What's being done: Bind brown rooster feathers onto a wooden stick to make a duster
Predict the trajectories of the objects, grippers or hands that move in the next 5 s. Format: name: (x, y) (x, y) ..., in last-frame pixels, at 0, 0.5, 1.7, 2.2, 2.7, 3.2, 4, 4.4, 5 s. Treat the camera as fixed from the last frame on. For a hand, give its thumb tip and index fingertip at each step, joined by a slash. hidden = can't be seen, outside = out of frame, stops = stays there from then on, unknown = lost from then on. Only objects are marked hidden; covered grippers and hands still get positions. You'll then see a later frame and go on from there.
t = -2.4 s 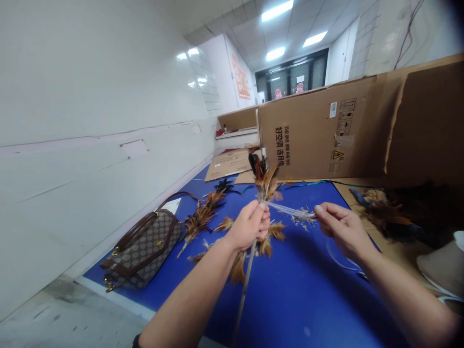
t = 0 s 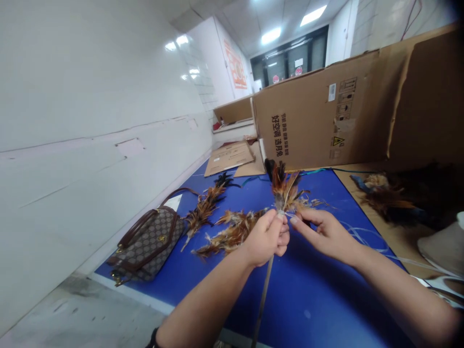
wooden stick with bound feathers: (277, 230) (272, 236) (275, 238) (272, 235) (277, 239) (267, 234) (275, 237) (271, 238) (271, 240)
clear plastic binding string: (296, 218) (288, 224) (289, 221) (291, 220) (292, 224) (284, 225) (285, 222) (283, 225) (284, 230)
left hand: (289, 215)/(284, 224) (280, 218)/(278, 230) (284, 221)/(279, 233) (281, 218)/(277, 231) (289, 226)/(282, 236) (274, 217)/(274, 229) (285, 222)/(282, 229) (286, 225)/(278, 225) (283, 232)/(276, 231)
right hand: (292, 222)/(302, 234) (292, 228)/(313, 243) (316, 211)/(322, 235) (318, 209)/(325, 232) (319, 209)/(329, 237) (299, 218)/(294, 220) (287, 225)/(284, 224) (289, 232)/(287, 230) (292, 242)/(287, 244)

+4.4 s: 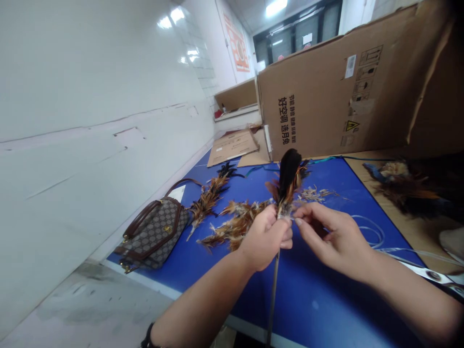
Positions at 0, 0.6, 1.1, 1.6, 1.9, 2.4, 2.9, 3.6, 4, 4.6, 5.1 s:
wooden stick with bound feathers: (281, 232) (279, 234) (285, 234) (284, 231) (292, 232) (300, 237) (310, 240) (308, 239) (311, 237) (299, 230) (298, 235)
clear plastic binding string: (294, 218) (294, 224) (302, 228) (302, 225) (304, 223) (322, 244) (329, 249) (328, 250) (330, 249) (315, 217) (313, 224)
left hand: (297, 219)/(288, 218) (293, 225)/(285, 224) (295, 228)/(288, 229) (293, 225)/(288, 226) (297, 220)/(294, 225) (310, 226)/(302, 224) (322, 227)/(312, 224) (319, 229)/(313, 225) (322, 227)/(314, 228) (310, 218)/(301, 216) (306, 219)/(303, 225)
right hand: (300, 226)/(298, 224) (304, 236)/(298, 239) (313, 241)/(313, 246) (311, 237)/(313, 246) (312, 231)/(320, 243) (314, 217)/(313, 224) (321, 215)/(327, 228) (316, 222)/(323, 223) (313, 219)/(323, 225) (317, 218)/(312, 208) (316, 225)/(312, 232)

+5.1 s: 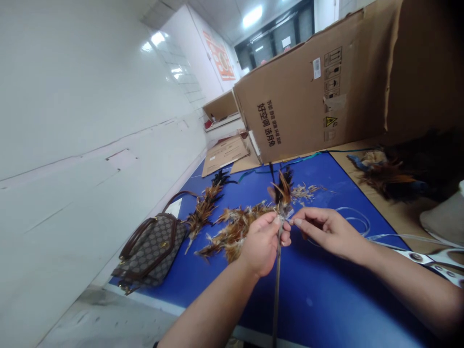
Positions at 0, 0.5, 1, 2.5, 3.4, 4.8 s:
wooden stick with bound feathers: (280, 234) (280, 237) (279, 240) hidden (280, 224) (284, 239)
clear plastic binding string: (292, 221) (292, 226) (289, 231) (290, 229) (298, 217) (304, 245)
left hand: (285, 218)/(284, 223) (292, 228)/(289, 226) (286, 229)/(288, 230) unknown
right hand: (294, 222)/(293, 230) (293, 226)/(302, 238) (290, 232)/(298, 246) (291, 231)/(295, 243) (303, 221)/(307, 233) (308, 246)/(325, 254)

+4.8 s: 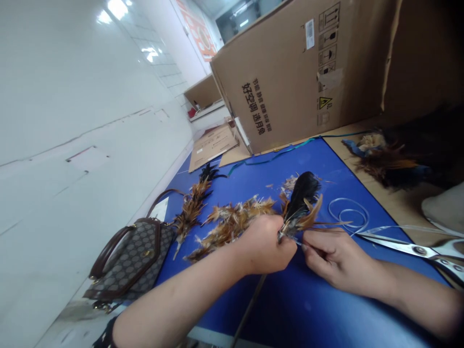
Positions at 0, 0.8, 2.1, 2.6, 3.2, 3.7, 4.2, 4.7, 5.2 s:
wooden stick with bound feathers: (278, 244) (275, 236) (308, 234) (313, 236) (318, 231) (319, 229) (316, 233) (312, 237) (306, 242)
pile of loose brown feathers: (231, 222) (231, 222) (231, 222) (214, 256) (232, 265) outside stops
small brown feather tuft: hidden hidden hidden hidden hidden hidden (251, 195) (278, 193) (293, 200)
left hand: (285, 240)/(276, 241) (283, 220)/(284, 227) (280, 211)/(281, 205) (224, 236)/(213, 229) (259, 230)/(240, 214) (245, 194)/(250, 191) (252, 193)/(254, 193) (282, 208)/(280, 210) (301, 221)/(299, 222)
right hand: (305, 251)/(324, 260) (311, 226)/(303, 223) (305, 224)/(305, 228) (309, 224)/(312, 227) (313, 222)/(324, 231) (316, 219)/(322, 228) unknown

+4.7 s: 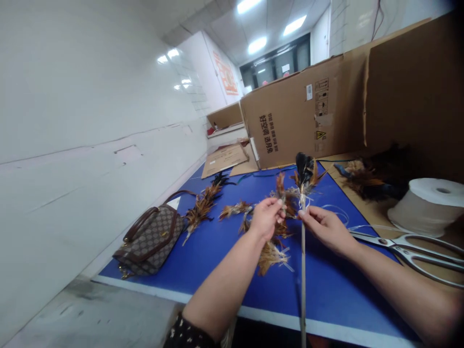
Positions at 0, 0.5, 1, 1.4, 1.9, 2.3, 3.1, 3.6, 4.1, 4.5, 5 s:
wooden stick with bound feathers: (303, 218) (299, 224) (296, 224) (295, 225) (289, 221) (258, 198) (272, 221) (273, 214) (271, 220) (258, 223) (268, 229)
clear plastic binding string: (336, 210) (336, 210) (336, 210) (336, 210) (336, 210) (286, 209) (332, 217) stops
small brown feather tuft: (281, 189) (291, 194) (288, 196) (286, 197) (281, 193) hidden hidden hidden hidden hidden hidden
left hand: (284, 199)/(282, 204) (296, 206)/(295, 212) (294, 210)/(295, 215) (295, 212)/(298, 217) (291, 210)/(293, 212) (263, 187)/(266, 189) (275, 207)/(281, 218) (275, 203)/(282, 214) (271, 209)/(275, 215) (260, 209)/(262, 211) (270, 213)/(273, 214)
right hand: (301, 213)/(310, 225) (296, 220)/(303, 231) (293, 222)/(302, 232) (291, 223)/(299, 233) (291, 223)/(298, 234) (301, 214)/(296, 214) (271, 193)/(278, 203) (267, 191)/(277, 198) (269, 194)/(273, 199) (288, 206)/(291, 209) (290, 210)/(295, 213)

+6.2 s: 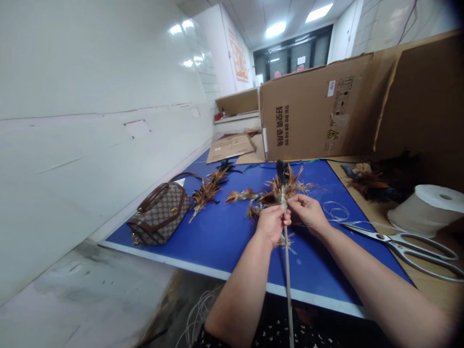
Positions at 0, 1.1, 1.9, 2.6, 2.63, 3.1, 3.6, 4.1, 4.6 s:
wooden stick with bound feathers: (284, 215) (269, 198) (290, 220) (298, 218) (298, 218) (299, 219) (297, 221) (295, 221) (254, 212)
small brown feather tuft: hidden (283, 204) (287, 189) (293, 186) (293, 186) (293, 188) (293, 189) (292, 190) hidden
left hand: (290, 206)/(288, 209) (275, 186)/(278, 195) (295, 210)/(295, 221) (301, 213)/(304, 214) (301, 213)/(304, 214) (301, 216)/(302, 221) (301, 215)/(304, 225) (302, 217)/(302, 227) (257, 198)/(259, 202)
right hand: (287, 201)/(290, 204) (288, 202)/(288, 208) (296, 200)/(302, 214) (305, 192)/(311, 208) stops

